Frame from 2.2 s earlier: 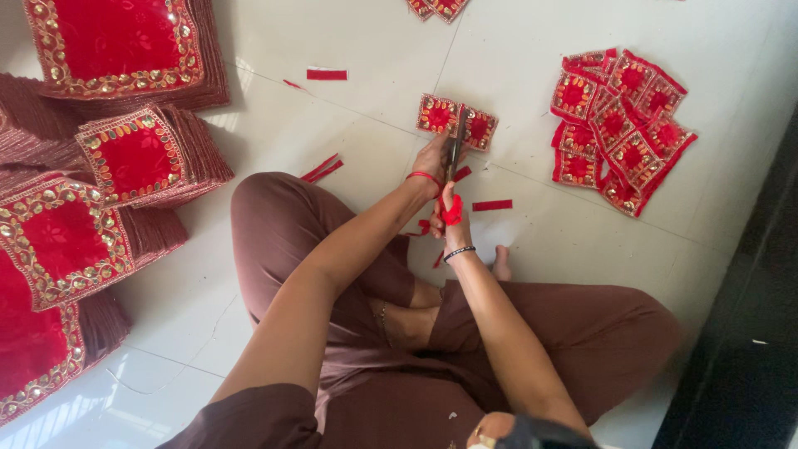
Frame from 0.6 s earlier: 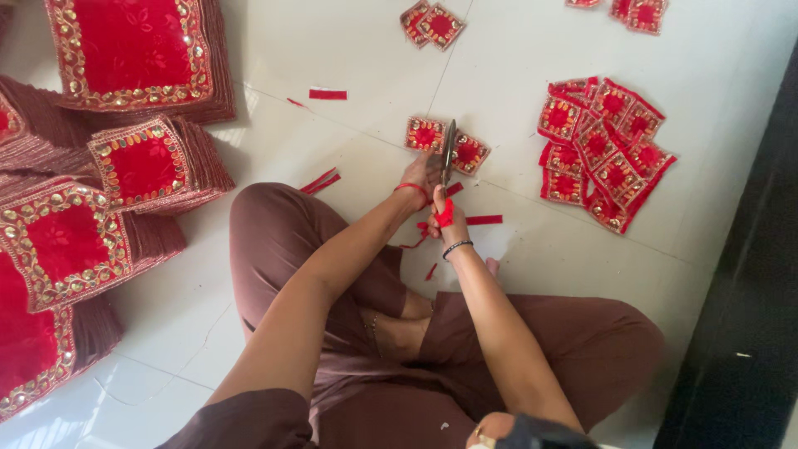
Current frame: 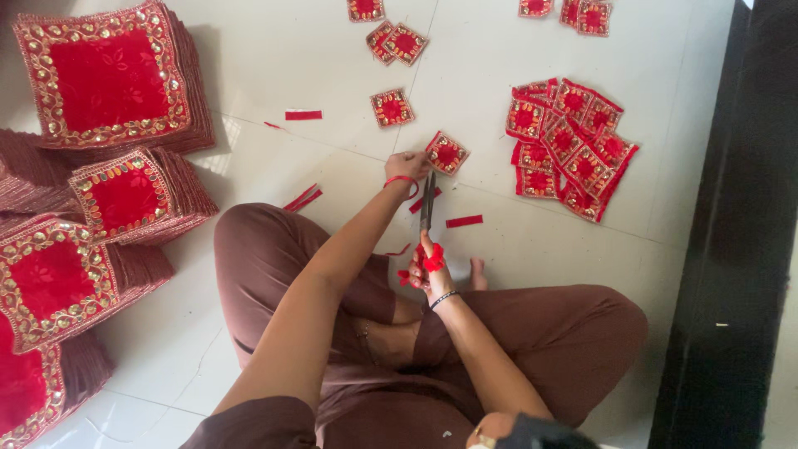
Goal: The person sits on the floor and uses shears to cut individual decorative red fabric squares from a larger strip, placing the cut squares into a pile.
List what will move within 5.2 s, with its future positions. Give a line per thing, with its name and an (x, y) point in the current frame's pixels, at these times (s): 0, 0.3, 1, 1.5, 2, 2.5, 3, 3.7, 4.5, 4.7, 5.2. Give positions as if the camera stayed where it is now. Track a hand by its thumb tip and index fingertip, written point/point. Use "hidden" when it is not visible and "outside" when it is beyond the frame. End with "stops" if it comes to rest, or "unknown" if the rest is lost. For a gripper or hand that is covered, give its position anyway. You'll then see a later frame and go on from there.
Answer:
metal shears with red-wrapped handles: (425, 226) (419, 222) (418, 208) (417, 207) (418, 206) (418, 204) (419, 203) (419, 199) (415, 199) (414, 196) (419, 190)
small red embroidered square: (446, 153) (433, 163) (436, 168) (434, 163) (436, 164) (431, 157) (425, 151) (423, 151) (419, 156) (422, 158) (431, 159)
left hand: (423, 154)/(424, 157) (416, 174)/(416, 176) (416, 173)/(414, 176) (415, 174)/(413, 176) (417, 174)/(415, 177) (413, 172)/(414, 174) (412, 165)/(413, 171) (410, 162)/(411, 164) (416, 163)/(409, 163) (412, 166)/(411, 171) (415, 171)/(421, 171)
right hand: (428, 231)/(420, 259) (420, 225)/(413, 254) (418, 217)/(413, 247) (419, 215)/(413, 245) (421, 214)/(413, 244) (417, 215)/(417, 242) (416, 216)/(421, 240) (418, 209)/(422, 237) (416, 206)/(418, 234) (414, 205)/(416, 234) (422, 197)/(415, 228)

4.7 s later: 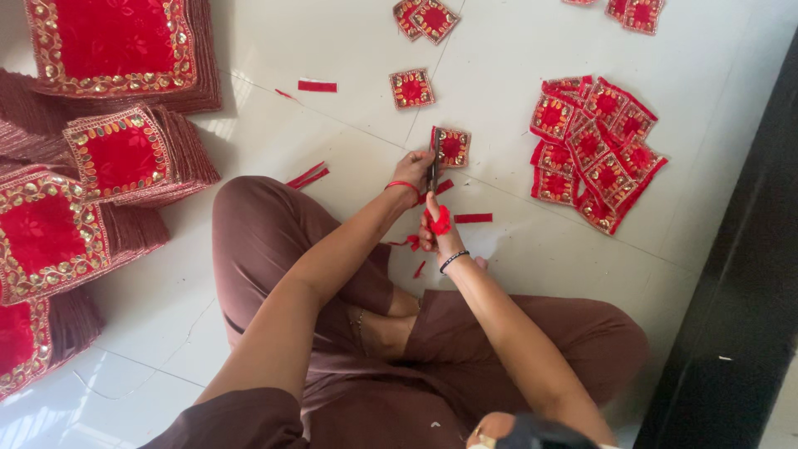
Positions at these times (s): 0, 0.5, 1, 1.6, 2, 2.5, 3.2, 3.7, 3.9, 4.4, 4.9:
metal shears with red-wrapped handles: (434, 185) (439, 180) (440, 177) (441, 174) (446, 164) (460, 162) (472, 185) (478, 179) (461, 196) (465, 197) (452, 200)
small red embroidered square: (411, 89) (411, 89) (411, 89) (411, 89) (411, 89) (411, 89) (411, 89) (411, 89) (411, 89) (411, 89) (423, 7)
small red embroidered square: (451, 147) (460, 150) (463, 147) (464, 149) (467, 149) (474, 153) (451, 75) (451, 75) (451, 75) (451, 75) (437, 25)
red embroidered two-square strip: (552, 115) (552, 115) (552, 115) (552, 115) (552, 115) (552, 115) (552, 115) (552, 115) (574, 98) (489, 123) (482, 121)
thin red fabric sliver: hidden hidden hidden hidden (443, 140) (432, 141) (382, 136) (381, 148) stops
left hand: (432, 153)/(430, 158) (435, 159)/(440, 159) (436, 156)/(440, 160) (437, 159)/(440, 161) (437, 158)/(442, 160) (430, 155)/(432, 155) (375, 146)/(372, 141) (525, 100)/(513, 103) (531, 102)/(524, 107) (430, 87)/(425, 84) (416, 44)/(405, 8)
right hand: (432, 194)/(429, 224) (441, 187)/(429, 217) (439, 186)/(432, 212) (439, 183)/(434, 210) (447, 172)/(438, 201) (457, 173)/(451, 199) (466, 189)/(463, 210) (463, 181)/(459, 198) (455, 189)/(448, 198) (453, 195)/(449, 213) (439, 205)/(438, 224)

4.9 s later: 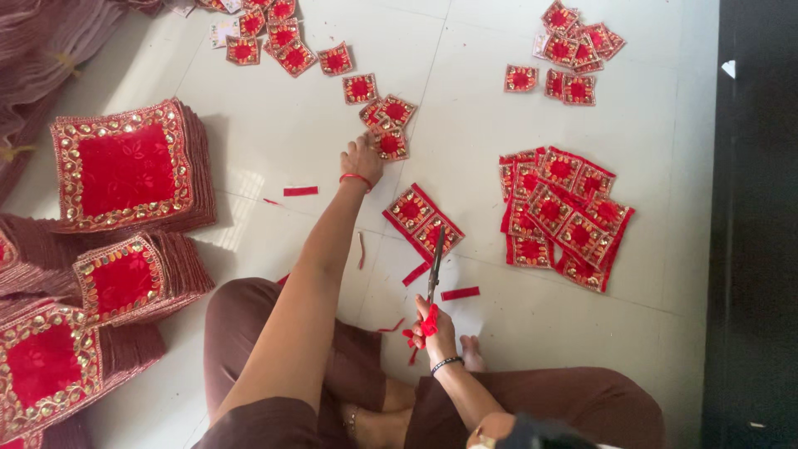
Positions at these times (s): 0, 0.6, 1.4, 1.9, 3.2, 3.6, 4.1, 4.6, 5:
metal shears with red-wrapped handles: (431, 291) (426, 278) (417, 301) (399, 306) (399, 292) (404, 293) (394, 284) stops
red embroidered two-square strip: (423, 223) (423, 223) (413, 223) (403, 228) (392, 225) (390, 223) (380, 223) (372, 221) (373, 227)
left hand: (381, 157)/(369, 132) (401, 240)/(408, 223) (409, 237)/(400, 235) (403, 247)/(403, 245) (399, 243)/(397, 244) (396, 241)/(395, 243) (385, 237)/(386, 227) stops
right hand: (420, 297)/(421, 316) (423, 280)/(422, 300) (415, 309)/(413, 335) (399, 312)/(396, 340) (399, 297)/(403, 325) (399, 302)/(410, 324) (394, 292)/(403, 320) stops

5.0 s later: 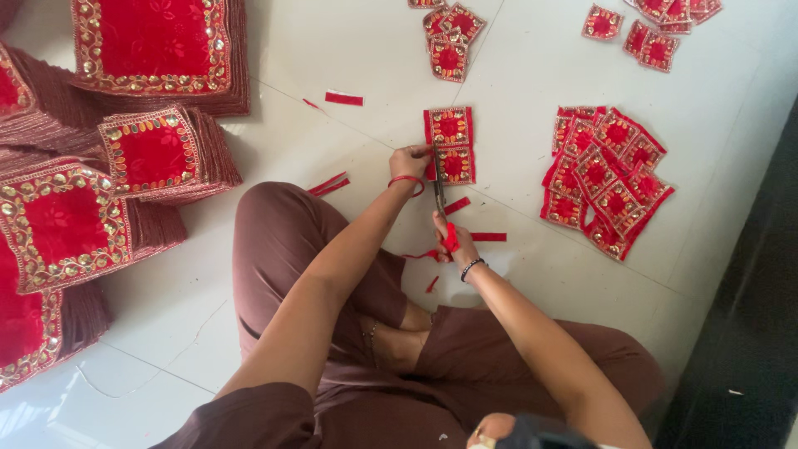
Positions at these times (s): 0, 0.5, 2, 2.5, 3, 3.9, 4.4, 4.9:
metal shears with red-wrapped handles: (440, 203) (440, 204) (450, 204) (449, 200) (452, 191) (452, 192) (461, 188) (465, 186)
red embroidered two-square strip: (450, 146) (448, 144) (461, 159) (465, 158) (467, 156) (465, 157) (473, 155) (471, 152)
left hand: (429, 154)/(429, 146) (429, 146)/(425, 140) (435, 156)/(440, 143) (439, 156)/(441, 140) (440, 157)/(442, 140) (435, 136)/(437, 131) (438, 137)/(438, 129) (433, 138)/(433, 125)
right hand: (437, 214)/(440, 240) (436, 218)/(444, 242) (448, 216)/(450, 245) (447, 209)/(448, 237) (449, 199)/(451, 226) (449, 202)/(455, 227) (457, 201)/(465, 224) (462, 194)/(472, 218)

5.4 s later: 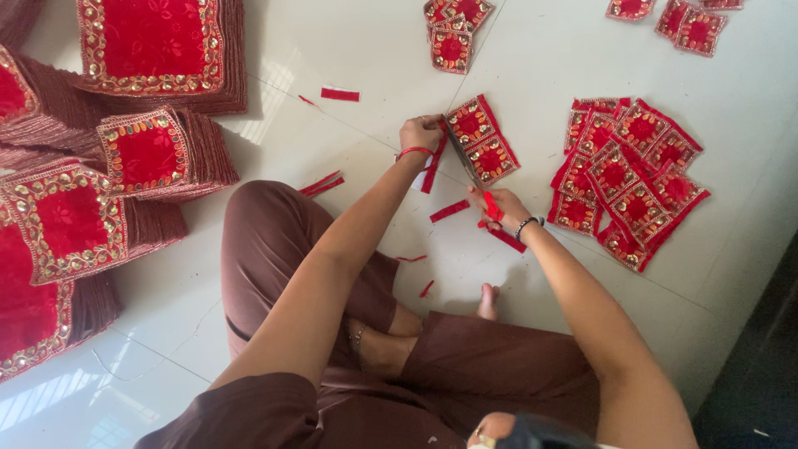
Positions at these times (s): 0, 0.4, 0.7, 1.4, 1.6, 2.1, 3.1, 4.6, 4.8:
metal shears with red-wrapped handles: (475, 181) (478, 175) (483, 182) (504, 232) (494, 233) (469, 228) (464, 211) stops
red embroidered two-square strip: (481, 141) (482, 133) (489, 129) (481, 127) (491, 127) (480, 128) (482, 134) (476, 128) (474, 126)
long red fabric trimming with white edge: (433, 162) (433, 162) (429, 167) (430, 137) (430, 138) (382, 157) stops
left hand: (438, 131)/(438, 117) (434, 130)/(434, 114) (423, 130)/(420, 117) (474, 169)/(488, 151) (448, 180)/(460, 148) (457, 153)/(457, 158) (460, 160)/(461, 165) (453, 153)/(456, 143) (452, 153)/(456, 142)
right hand: (473, 191)/(485, 211) (471, 194)/(482, 208) (479, 203)/(482, 215) (499, 236)/(499, 260) (492, 235)/(488, 264) (470, 231)/(467, 261) (466, 219)/(462, 248) (458, 217)/(459, 243) (458, 218)/(464, 242)

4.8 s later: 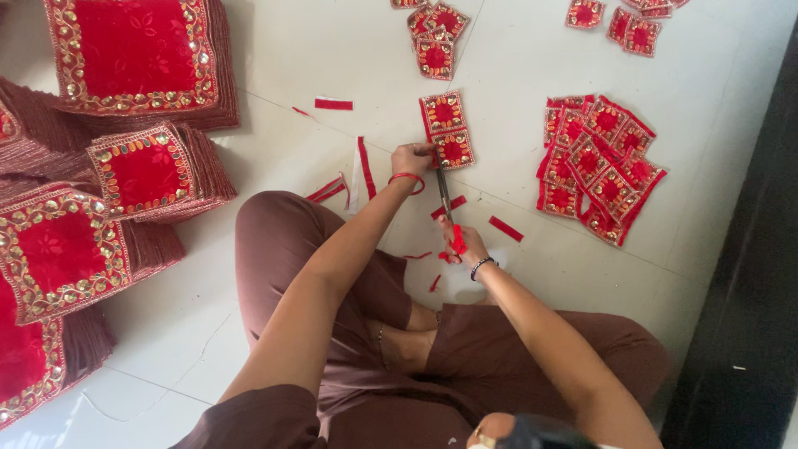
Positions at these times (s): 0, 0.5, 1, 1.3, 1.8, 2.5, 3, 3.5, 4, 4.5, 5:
metal shears with red-wrapped handles: (448, 208) (444, 210) (447, 208) (446, 201) (443, 197) (436, 200) (437, 198) (432, 198) (435, 195) (445, 181) (448, 180)
red embroidered two-square strip: (448, 130) (448, 135) (449, 134) (448, 134) (440, 132) (446, 151) (443, 145) (441, 150) (444, 146) (446, 141) (443, 139)
left hand: (429, 157)/(431, 146) (427, 155)/(429, 143) (428, 156)/(430, 142) (428, 156)/(428, 140) (423, 146)/(419, 131) (424, 153)/(424, 145) (420, 151)/(420, 142) (418, 142)/(417, 135) (418, 144)/(418, 137) (418, 141)/(416, 129) (415, 141)/(412, 129)
right hand: (442, 219)/(450, 242) (440, 220)/(447, 245) (439, 218)/(448, 241) (441, 211)/(449, 234) (438, 210)/(450, 233) (434, 209)/(437, 235) (430, 211)/(443, 232) (428, 210)/(434, 234) (427, 204)/(436, 227) (442, 190)/(454, 213) (441, 191)/(459, 211)

